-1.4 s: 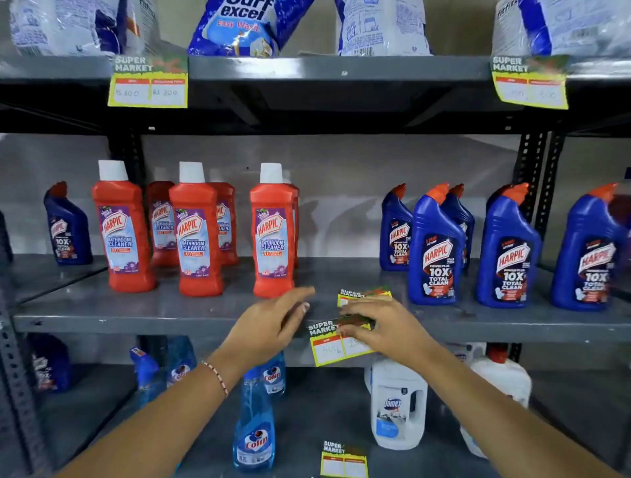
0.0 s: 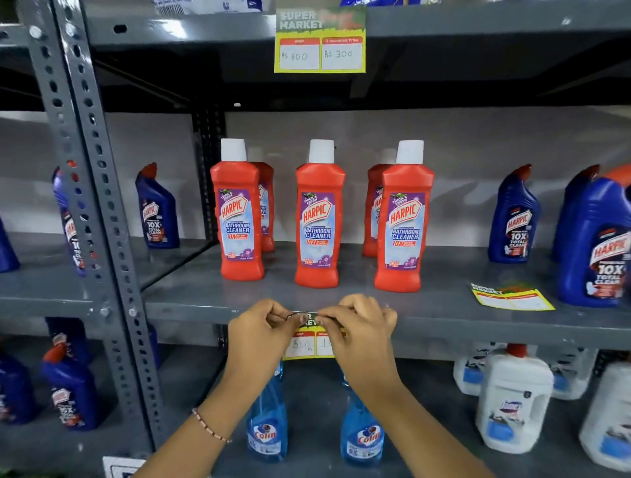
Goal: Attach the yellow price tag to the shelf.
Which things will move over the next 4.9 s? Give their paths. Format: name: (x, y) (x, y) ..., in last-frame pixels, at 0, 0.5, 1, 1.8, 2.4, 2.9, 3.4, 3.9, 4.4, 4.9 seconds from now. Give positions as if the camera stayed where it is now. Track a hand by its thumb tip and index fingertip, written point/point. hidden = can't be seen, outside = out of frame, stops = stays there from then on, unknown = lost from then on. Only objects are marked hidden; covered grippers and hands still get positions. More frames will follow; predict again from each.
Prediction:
yellow price tag: (511, 297) (496, 296) outside outside outside stops
yellow price tag: (455, 461) (455, 461) (455, 461) (455, 461) (455, 461) (455, 461) (455, 461) (455, 461) (455, 461) (442, 467)
left hand: (301, 318)/(292, 323) (337, 302)/(344, 302) outside outside outside outside outside outside outside outside
right hand: (322, 319)/(320, 316) (515, 286)/(540, 282) outside outside outside outside outside outside outside (451, 458)/(465, 444)

